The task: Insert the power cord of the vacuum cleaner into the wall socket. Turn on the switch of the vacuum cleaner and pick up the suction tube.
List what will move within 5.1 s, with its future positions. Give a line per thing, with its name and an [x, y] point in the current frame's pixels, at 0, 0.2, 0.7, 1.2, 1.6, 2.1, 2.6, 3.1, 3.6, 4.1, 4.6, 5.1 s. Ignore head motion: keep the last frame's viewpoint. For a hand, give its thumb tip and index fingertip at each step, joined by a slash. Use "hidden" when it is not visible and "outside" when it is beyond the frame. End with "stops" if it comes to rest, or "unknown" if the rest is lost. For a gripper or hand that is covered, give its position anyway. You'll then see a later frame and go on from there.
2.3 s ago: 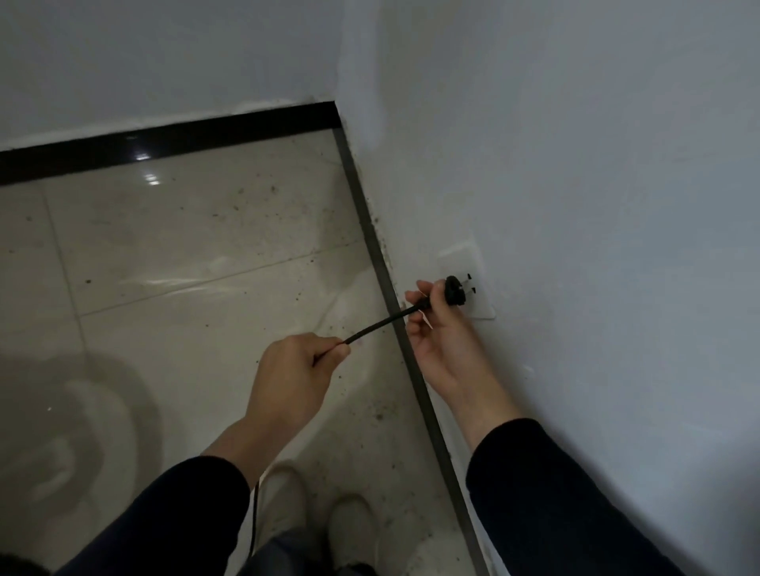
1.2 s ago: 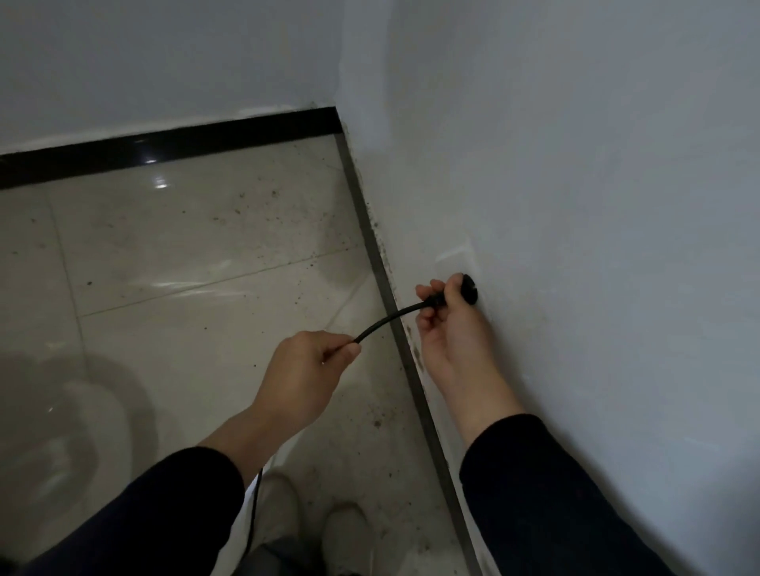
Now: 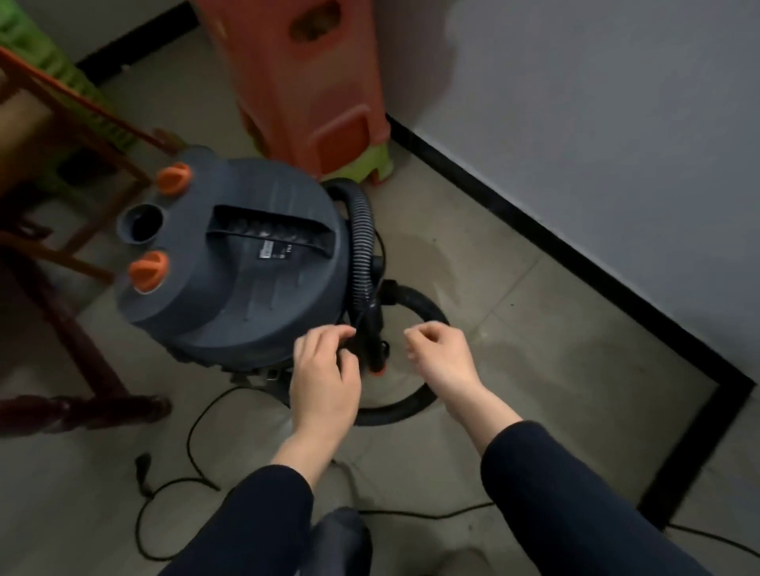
ribbed suction hose with black and orange handle: [366, 297] [366, 297] [367, 295] [365, 298] [364, 300] [418, 206] [475, 123] [481, 91] [249, 53] [150, 187] [368, 183] [343, 239]
left hand: [339, 349]/[350, 329] [288, 315]/[296, 290] [289, 321]/[290, 290] [293, 314]/[294, 284] [267, 269]/[260, 237] [331, 290]/[346, 246] [411, 175]/[402, 88] [430, 127]/[408, 71] [160, 83]/[127, 36] [88, 285]/[54, 278] [359, 289]/[335, 292] [334, 310]/[317, 299]
right hand: [405, 328]/[400, 337] [374, 289]/[380, 287] [386, 299]/[390, 301] [354, 305]/[362, 292] [353, 293]/[362, 287] [369, 176]/[385, 189] [474, 151]/[475, 128] [483, 108]/[479, 86] [274, 53]/[245, 18] [193, 181]/[127, 157] [391, 166]/[366, 159] [360, 210]/[337, 216]

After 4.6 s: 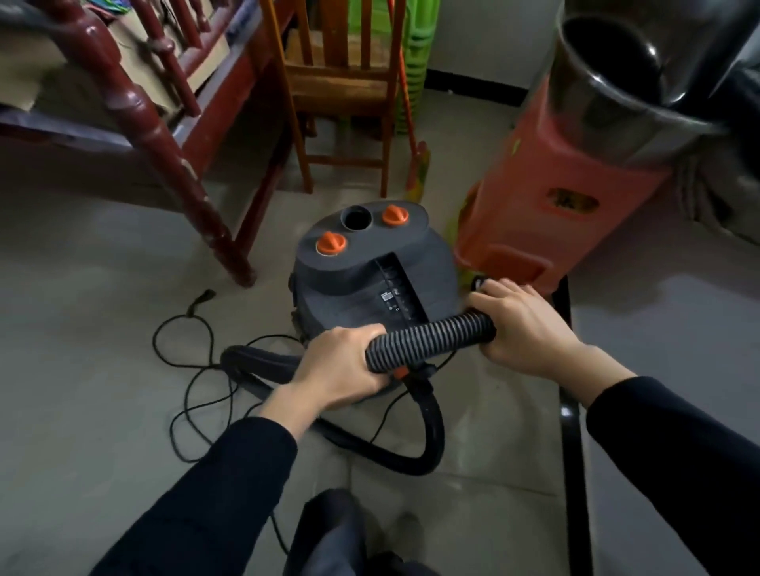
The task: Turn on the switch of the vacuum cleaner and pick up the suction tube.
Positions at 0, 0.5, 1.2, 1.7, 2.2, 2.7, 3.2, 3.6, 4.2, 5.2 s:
gray canister vacuum cleaner: [374, 279] [374, 279] [374, 279] [374, 279] [374, 279] [373, 276] [337, 239] [328, 211] [311, 220] [311, 220]
ribbed suction hose with black and orange handle: [457, 333] [419, 335] [396, 313] [418, 328] [543, 451] [583, 543] [517, 514] [496, 484] [651, 545] outside
left hand: [391, 373]/[380, 361] [372, 362]/[372, 347] [360, 329]/[361, 319] [376, 356]/[375, 343] [472, 451]/[463, 432] [428, 377]/[438, 336] [358, 330]/[384, 306] [346, 309]/[370, 302] outside [447, 569]/[457, 554]
right hand: [480, 337]/[472, 319] [445, 333]/[431, 321] [393, 207]/[394, 212] [451, 236]/[474, 256] [533, 418]/[540, 427] [565, 510]/[579, 514] [500, 488]/[517, 491] [484, 459]/[497, 465] [619, 512]/[635, 506] [577, 575]/[605, 573]

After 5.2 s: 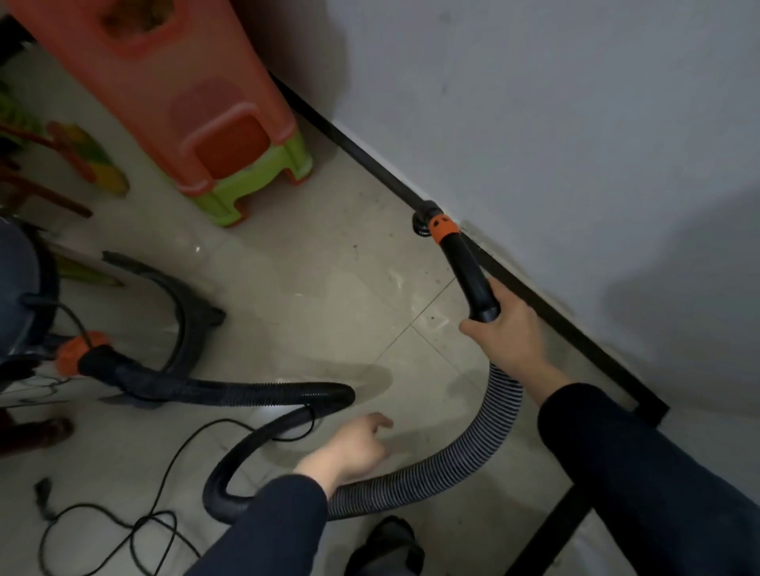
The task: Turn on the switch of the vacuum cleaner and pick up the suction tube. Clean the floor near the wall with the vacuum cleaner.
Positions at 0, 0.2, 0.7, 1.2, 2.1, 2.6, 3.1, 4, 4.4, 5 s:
ribbed suction hose with black and orange handle: [481, 303] [479, 296] [458, 266] [419, 247] [385, 270] [363, 234] [358, 199] [366, 203] [370, 207] [376, 214]
left hand: [384, 442]/[392, 416] [355, 347]/[364, 330] [417, 268]/[414, 277] [408, 232]/[407, 241] [386, 256]/[383, 263] [366, 222]/[366, 226] [358, 188]/[359, 191] [366, 192]/[367, 195] [370, 196]/[372, 200] [376, 203]/[377, 207]
right hand: [460, 325]/[473, 297] [466, 338]/[478, 312] [449, 315]/[459, 287] [420, 283]/[427, 255] [390, 299]/[393, 273] [359, 251]/[371, 242] [355, 210]/[365, 202] [363, 213]/[373, 205] [369, 217]/[379, 207] [374, 224]/[385, 215]

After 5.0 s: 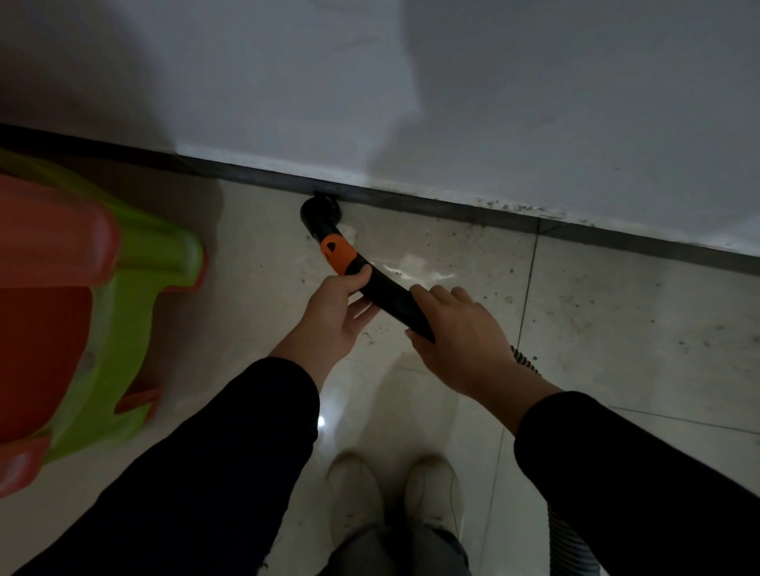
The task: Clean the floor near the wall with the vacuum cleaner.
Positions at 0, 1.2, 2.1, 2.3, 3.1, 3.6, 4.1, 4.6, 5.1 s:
ribbed suction hose with black and orange handle: [386, 293] [349, 315] [349, 330] [371, 323] [371, 352] [367, 385] [362, 423] [325, 396] [309, 368]
left hand: [372, 272]/[372, 271] [334, 292]/[334, 292] [332, 306]/[334, 307] [355, 297]/[355, 298] [356, 330]/[354, 328] [351, 364]/[349, 361] [345, 405]/[346, 398] [308, 377]/[311, 373] [292, 348]/[297, 344]
right hand: [403, 323]/[406, 289] [365, 343]/[368, 311] [368, 357]/[365, 320] [390, 352]/[388, 317] [390, 385]/[390, 350] [388, 418]/[385, 379] [387, 456]/[380, 416] [348, 423]/[342, 383] [332, 396]/[329, 357]

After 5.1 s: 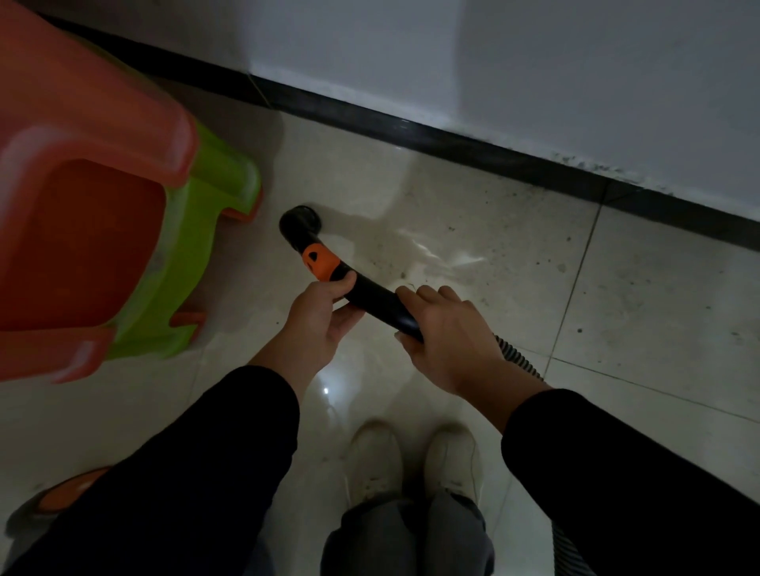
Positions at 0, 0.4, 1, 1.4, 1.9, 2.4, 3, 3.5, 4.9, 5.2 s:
ribbed suction hose with black and orange handle: [370, 297] [379, 351] [367, 406] [413, 411] [457, 418] [507, 444] [506, 439] [445, 384] [512, 411] [528, 428]
left hand: [355, 275]/[356, 276] [365, 334]/[365, 332] [348, 391]/[350, 385] [398, 390]/[390, 388] [447, 398]/[433, 395] [498, 424]/[482, 419] [496, 420]/[480, 416] [431, 369]/[421, 368] [504, 391]/[485, 386] [518, 407]/[499, 400]
right hand: [393, 325]/[393, 288] [407, 377]/[400, 334] [398, 430]/[385, 390] [444, 441]/[433, 398] [492, 456]/[483, 412] [539, 492]/[534, 442] [544, 485]/[536, 435] [488, 418]/[474, 371] [548, 458]/[542, 406] [560, 478]/[559, 424]

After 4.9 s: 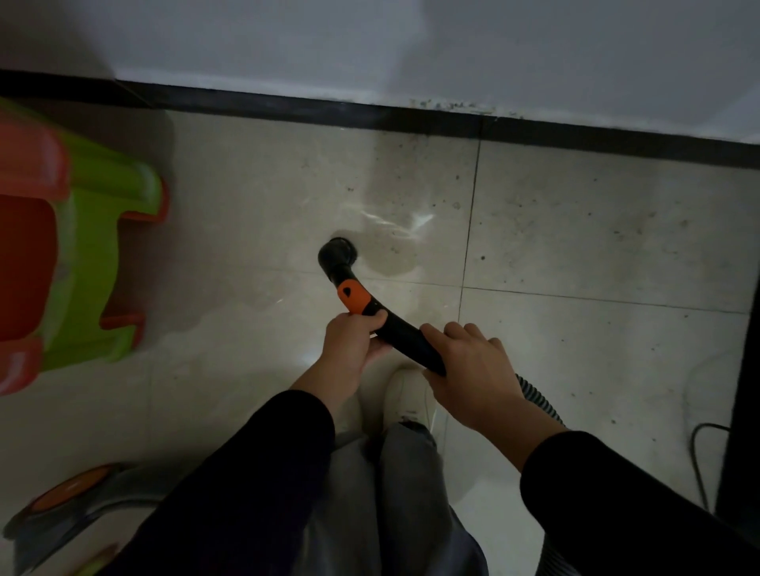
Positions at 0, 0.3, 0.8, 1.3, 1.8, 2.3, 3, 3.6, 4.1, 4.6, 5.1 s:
ribbed suction hose with black and orange handle: [395, 331] [411, 342] [395, 327] [357, 297] [336, 279] [339, 263] [380, 290] [392, 293] [358, 255] [351, 234] [379, 238]
left hand: [386, 317]/[379, 318] [401, 328]/[393, 328] [384, 312]/[377, 314] [345, 286]/[340, 289] [323, 268]/[320, 271] [327, 250]/[326, 253] [370, 274]/[365, 277] [381, 281]/[376, 280] [347, 242]/[345, 244] [340, 221]/[338, 223] [370, 223]/[366, 226]
right hand: [424, 361]/[417, 321] [435, 374]/[433, 333] [425, 354]/[417, 316] [387, 320]/[378, 281] [361, 303]/[356, 263] [364, 288]/[361, 250] [404, 317]/[401, 279] [414, 323]/[413, 282] [382, 282]/[381, 243] [373, 261]/[374, 222] [400, 266]/[403, 229]

